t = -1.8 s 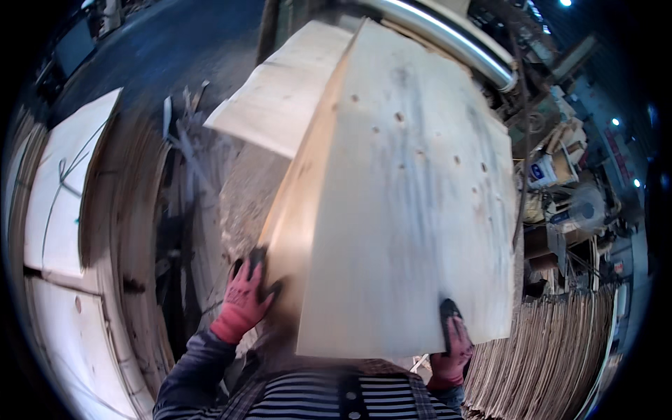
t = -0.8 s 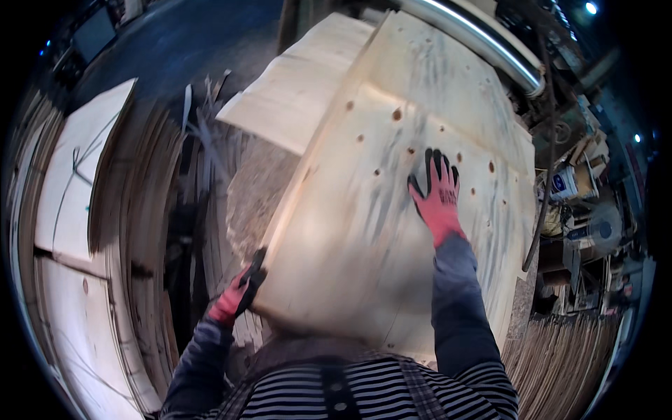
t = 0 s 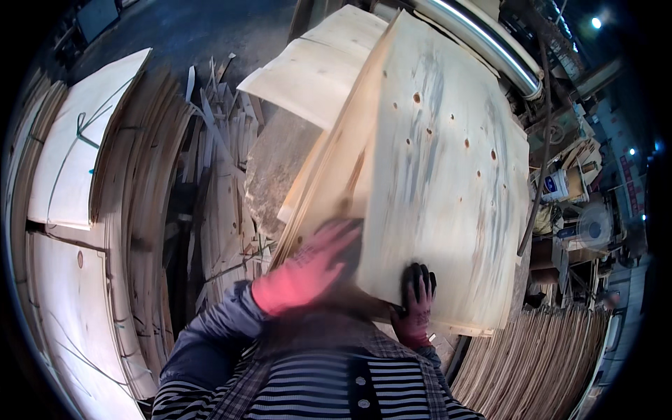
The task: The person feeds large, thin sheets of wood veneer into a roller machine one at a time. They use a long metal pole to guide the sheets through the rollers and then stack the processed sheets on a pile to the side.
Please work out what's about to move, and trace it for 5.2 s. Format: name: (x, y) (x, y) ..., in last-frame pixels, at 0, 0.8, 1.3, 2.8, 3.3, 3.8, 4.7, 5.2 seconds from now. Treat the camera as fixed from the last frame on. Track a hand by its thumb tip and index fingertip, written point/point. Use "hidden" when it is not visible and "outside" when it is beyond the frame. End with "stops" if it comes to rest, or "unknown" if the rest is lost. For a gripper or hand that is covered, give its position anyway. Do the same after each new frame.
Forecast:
grey-streaked knotty veneer sheet: (441, 168) (467, 79) (460, 54) hidden hidden hidden hidden hidden
veneer sheet with long brown knots: (341, 184) (341, 184) (412, 162) (479, 141) (489, 83) (486, 58) hidden hidden
veneer sheet with a split: hidden hidden hidden (346, 169) (346, 169) (453, 165) (487, 97) (482, 59)
left hand: (338, 271)/(347, 228) (272, 247)/(274, 225) (300, 244)/(305, 217) (328, 255)/(319, 213) (311, 244)/(309, 222) (335, 251)/(341, 225) (312, 238)/(311, 224) (314, 236)/(313, 216)
right hand: (390, 310)/(413, 278) (439, 139)/(452, 123) (382, 297)/(402, 261) (377, 292)/(394, 258) (422, 124)/(436, 108) (369, 312)/(382, 274) (424, 170)/(436, 146) (395, 190)/(414, 160)

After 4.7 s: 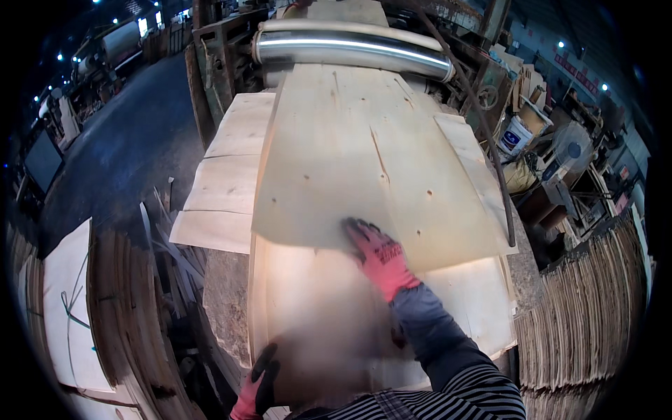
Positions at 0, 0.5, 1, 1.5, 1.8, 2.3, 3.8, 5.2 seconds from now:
veneer sheet with a split: (357, 163) (341, 107) (341, 107) hidden hidden hidden hidden hidden
pale veneer sheet with small knots: (336, 294) (336, 294) (368, 275) (358, 207) (361, 150) (357, 107) hidden hidden
veneer sheet with a large knot: hidden hidden (365, 290) (365, 290) (365, 290) (365, 290) (340, 294) (357, 95)
veneer sheet with several brown knots: hidden hidden hidden hidden hidden hidden (264, 291) (380, 275)
left hand: (275, 366)/(273, 350) (275, 364)/(271, 344) (325, 399)/(322, 351) (271, 370)/(249, 347) (265, 372)/(245, 352) (280, 373)/(259, 346) (312, 376)/(295, 337) (306, 354)/(304, 332)
right hand: (351, 254)/(351, 225) (332, 289)/(336, 251) (418, 392)/(430, 361) (382, 336)/(380, 305) (363, 234)/(365, 207) (354, 371)/(350, 337) (378, 385)/(382, 356) (381, 377)/(387, 343)

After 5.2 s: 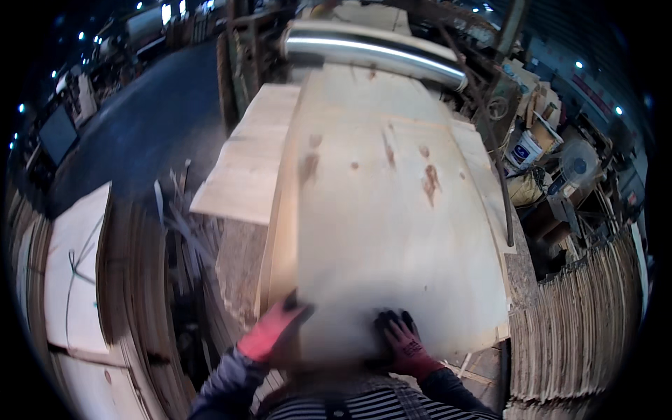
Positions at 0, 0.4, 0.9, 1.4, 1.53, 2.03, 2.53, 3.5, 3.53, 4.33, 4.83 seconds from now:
veneer sheet with several brown knots: (383, 215) (362, 258) (385, 153) (354, 113) (354, 113) (354, 113) hidden hidden hidden hidden hidden
veneer sheet with several brown knots: hidden (282, 260) (282, 260) (282, 260) (361, 235) (357, 249) (376, 154) hidden hidden hidden hidden
cracked veneer sheet: hidden hidden hidden hidden hidden hidden (351, 293) (343, 272) (341, 276) (365, 196) (373, 130)
left hand: (310, 312)/(310, 293) (296, 343)/(297, 322) (274, 337)/(254, 309) (287, 335)/(274, 306) (298, 343)/(284, 300) (283, 363)/(277, 318) (269, 336)/(252, 310) (269, 318)/(275, 292) (265, 318)/(272, 292) (265, 343)/(254, 320) (279, 348)/(276, 325)
right hand: (377, 351)/(385, 317) (411, 373)/(422, 351) (388, 271)/(383, 245) (349, 259)/(354, 223) (364, 338)/(363, 301) (392, 389)/(404, 360) (366, 256)/(376, 227) (389, 375)/(401, 344) (392, 375)/(405, 343) (417, 307)/(419, 274) (381, 193)/(388, 172)

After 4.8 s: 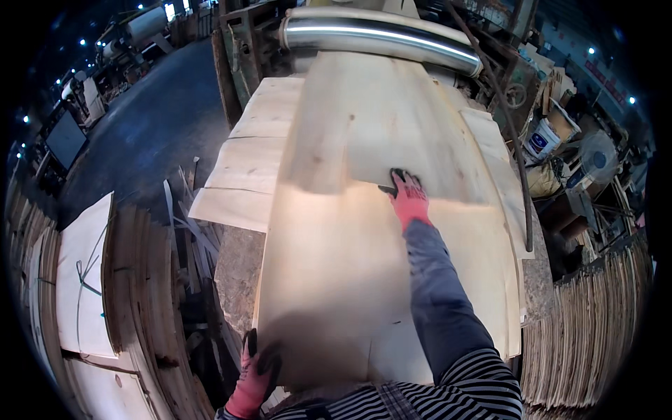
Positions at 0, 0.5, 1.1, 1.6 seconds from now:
cracked veneer sheet: (378, 126) (359, 105) hidden hidden
plain pale veneer sheet: (362, 268) (362, 268) (360, 291) (388, 167)
left hand: (277, 364)/(273, 342) (258, 346)/(248, 328) (274, 395)/(277, 351) (260, 333)/(239, 306)
right hand: (390, 195)/(397, 172) (392, 319)/(400, 289) (390, 395)/(405, 372) (408, 280)/(406, 253)

